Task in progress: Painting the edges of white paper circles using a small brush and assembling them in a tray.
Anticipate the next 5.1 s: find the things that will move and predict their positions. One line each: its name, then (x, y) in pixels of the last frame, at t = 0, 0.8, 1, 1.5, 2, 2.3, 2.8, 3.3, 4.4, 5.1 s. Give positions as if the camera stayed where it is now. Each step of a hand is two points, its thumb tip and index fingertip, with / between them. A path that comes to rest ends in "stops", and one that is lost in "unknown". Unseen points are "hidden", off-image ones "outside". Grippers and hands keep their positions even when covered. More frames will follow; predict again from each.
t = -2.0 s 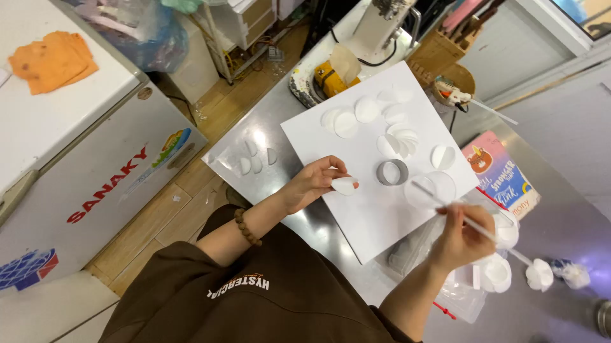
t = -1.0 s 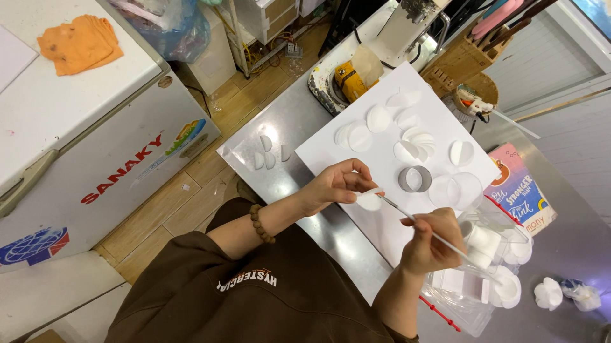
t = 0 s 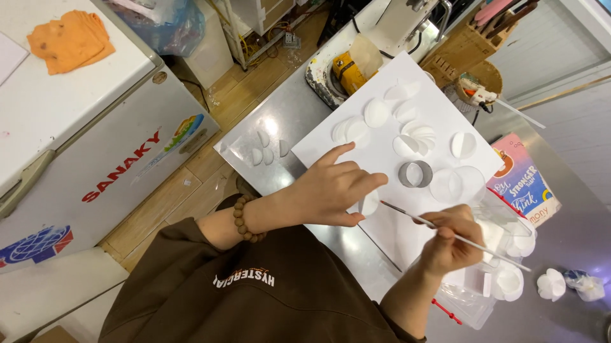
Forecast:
thin white paintbrush: (455, 236) (439, 232) (469, 239) (408, 213) (445, 224) (450, 222) (442, 211) (444, 212) (429, 210) (432, 208)
folded white paper circle piece: (368, 202) (374, 204) (381, 207) (383, 216) (425, 214) (420, 203) (420, 191) (422, 192) (401, 197) (408, 194)
white paper circle: hidden hidden hidden hidden hidden (415, 168) (414, 183) hidden hidden hidden
left hand: (360, 216)/(382, 179) (363, 215)/(387, 182) (369, 221)/(388, 186) (371, 231)/(386, 200) (406, 137)/(407, 138) (407, 160)/(406, 154) (401, 188)/(403, 185) (401, 192)/(421, 178) (405, 196)/(406, 190) (398, 189)/(400, 186)
right hand: (447, 232)/(442, 221) (428, 228)/(422, 221) (474, 234)/(454, 204) (391, 218)/(393, 212) (433, 220)/(432, 216) (435, 208)/(437, 209) (417, 196)/(425, 195) (418, 196)/(426, 195) (401, 199)/(409, 197) (407, 197)/(410, 197)

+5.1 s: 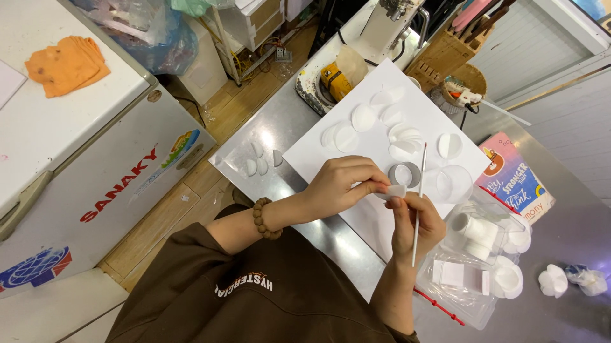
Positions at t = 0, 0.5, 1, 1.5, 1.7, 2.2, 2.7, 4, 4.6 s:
thin white paintbrush: (419, 205) (391, 207) (403, 201) (407, 198) (399, 202) (434, 224) (432, 209) (411, 203) (409, 203)
folded white paper circle piece: (391, 191) (360, 199) (353, 203) stops
white paper circle: (347, 139) (347, 139) (345, 141) (371, 185) (370, 191) (404, 206) (405, 192) (386, 185) (387, 187)
white paper circle: hidden hidden hidden hidden hidden (399, 141) (394, 182) hidden hidden
left hand: (384, 188)/(385, 185) (343, 148)/(339, 138) (345, 145)/(340, 136) (361, 186)/(360, 173) (359, 189)/(358, 179) (395, 147)/(389, 137) (390, 176)/(391, 171) (377, 177)/(394, 163) (379, 180)/(405, 167)
right hand: (394, 195)/(398, 196) (366, 203)/(371, 204) (375, 194)/(384, 189) (382, 190)/(388, 186) (377, 196)/(381, 190) (412, 211)/(422, 214) (411, 194)/(418, 199) (399, 195)/(398, 183) (402, 197)/(396, 185)

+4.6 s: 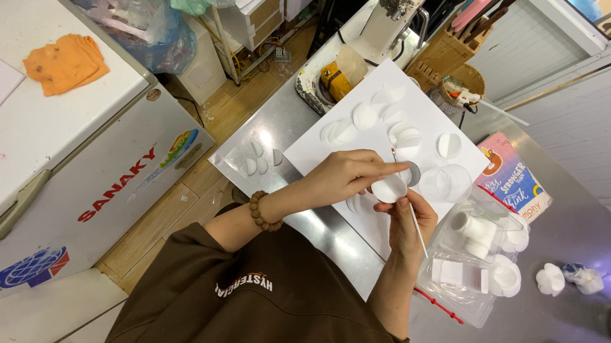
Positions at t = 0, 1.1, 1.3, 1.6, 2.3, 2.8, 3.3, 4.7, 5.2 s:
thin white paintbrush: (410, 203) (419, 203) (417, 205) (414, 202) (406, 196) (416, 204) (403, 200) (393, 207) (499, 206)
white paper circle: (389, 187) (387, 189) (386, 188) (382, 186) (383, 198) (383, 203) (376, 201) (372, 197) (350, 185)
left hand: (380, 180)/(406, 167) (380, 182)/(402, 172) (379, 181)/(401, 171) (378, 178)/(394, 168) (377, 192)/(385, 187) (376, 198)/(377, 195) (373, 199)/(367, 197) (355, 209)/(360, 186) (335, 193)/(339, 180)
right hand: (402, 197)/(397, 185) (404, 197)/(410, 185) (402, 196)/(408, 188) (395, 193)/(401, 184) (398, 200)/(399, 195) (401, 207)/(399, 202) (387, 198)/(384, 200) (357, 212)/(370, 202) (489, 185)/(481, 187)

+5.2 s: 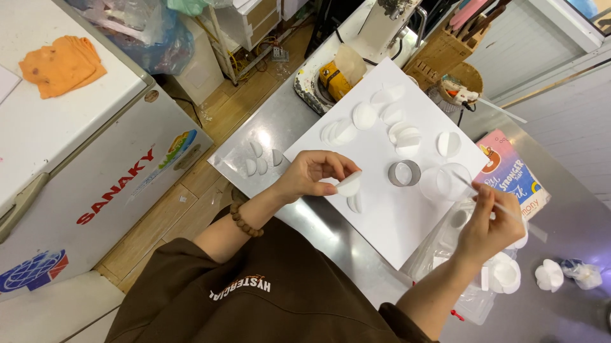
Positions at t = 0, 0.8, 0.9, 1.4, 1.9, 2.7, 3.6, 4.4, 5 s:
thin white paintbrush: (498, 205) (470, 184) (470, 186) (435, 241) (440, 234) (362, 189) (399, 199) (396, 195) (423, 234)
folded white paper circle piece: (355, 202) (355, 202) (355, 202) hidden hidden (351, 199) (364, 189) (364, 193) (380, 207)
white paper circle: (349, 185) (349, 188) (348, 187) (363, 204) (361, 203) (339, 169) hidden hidden hidden
left hand: (334, 192)/(339, 179) (334, 193)/(343, 177) (334, 192)/(342, 176) (349, 209)/(360, 192) (346, 207)/(357, 190) (327, 171)/(334, 155) (350, 202)/(348, 175) (352, 211)/(356, 193) (372, 207)/(370, 201)
right hand: (488, 183)/(480, 185) (461, 170)/(464, 182) (469, 174)/(467, 186) (433, 253)/(414, 223) (429, 229)/(414, 211) (345, 205)/(354, 191) (360, 205)/(386, 195) (356, 209)/(386, 191) (364, 204)/(395, 223)

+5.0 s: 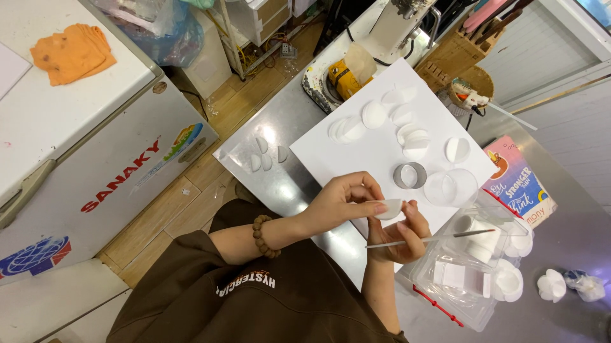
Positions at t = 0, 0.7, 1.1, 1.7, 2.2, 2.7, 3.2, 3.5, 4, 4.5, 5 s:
thin white paintbrush: (431, 238) (408, 216) (400, 219) (503, 210) (487, 197) (485, 191) (510, 209) (455, 233) (450, 233) (451, 231) (400, 216)
folded white paper circle piece: (389, 209) (371, 183) (374, 191) (362, 175) (365, 180) (368, 186) (365, 185) (373, 197) (375, 204) (375, 203) (373, 219)
left hand: (380, 209)/(378, 202) (369, 182)/(381, 165) (372, 189)/(385, 176) (361, 169)/(372, 159) (363, 175)/(373, 165) (367, 180)/(377, 172) (363, 179)/(373, 174) (369, 188)/(382, 182) (372, 195)/(385, 188) (372, 194)/(385, 189) (373, 209)/(378, 199)
right hand: (371, 205)/(402, 226) (363, 200)/(386, 205) (369, 214)/(384, 209) (497, 195)/(493, 193) (495, 188)/(486, 196) (489, 183)/(483, 191) (507, 195)/(499, 200) (466, 241)/(453, 224) (462, 242)/(446, 226) (465, 239)/(448, 226) (383, 218)/(389, 203)

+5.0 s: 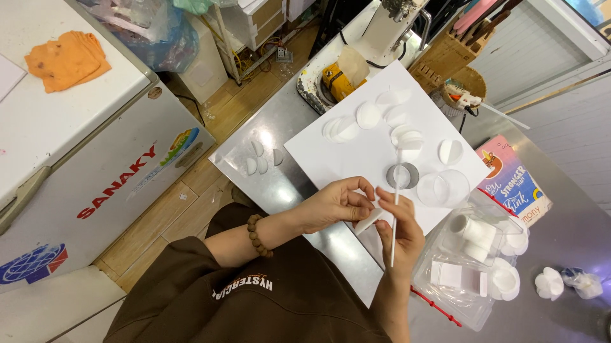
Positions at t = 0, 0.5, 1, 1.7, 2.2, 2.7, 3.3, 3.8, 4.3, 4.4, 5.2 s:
thin white paintbrush: (395, 215) (419, 226) (447, 235) (447, 213) (445, 213) (435, 215) (442, 230) (434, 215) (429, 215) (431, 213) (441, 211)
folded white paper circle piece: (368, 219) (390, 227) (418, 226) (409, 197) (406, 199) (396, 201) (406, 217) (397, 212) (389, 211) (390, 208) (401, 206)
white paper circle: hidden hidden (409, 147) (405, 191) hidden hidden hidden hidden hidden hidden hidden
left hand: (368, 209)/(374, 200) (384, 187)/(386, 182) (404, 145)/(392, 141) (395, 200)/(414, 182) (396, 206)/(412, 189) (392, 195)/(397, 189) (394, 219)/(405, 206) (389, 223)/(397, 209) (400, 202)/(396, 199) (397, 200)/(399, 195) (390, 225)/(378, 203)
right hand: (379, 218)/(384, 203) (402, 230)/(407, 228) (432, 227)/(438, 234) (419, 200)/(438, 215) (414, 200)/(434, 216) (406, 203)/(425, 219) (406, 229)/(433, 239) (402, 219)/(428, 223) (400, 211)/(424, 221) (403, 210)/(427, 220) (416, 207)/(438, 217)

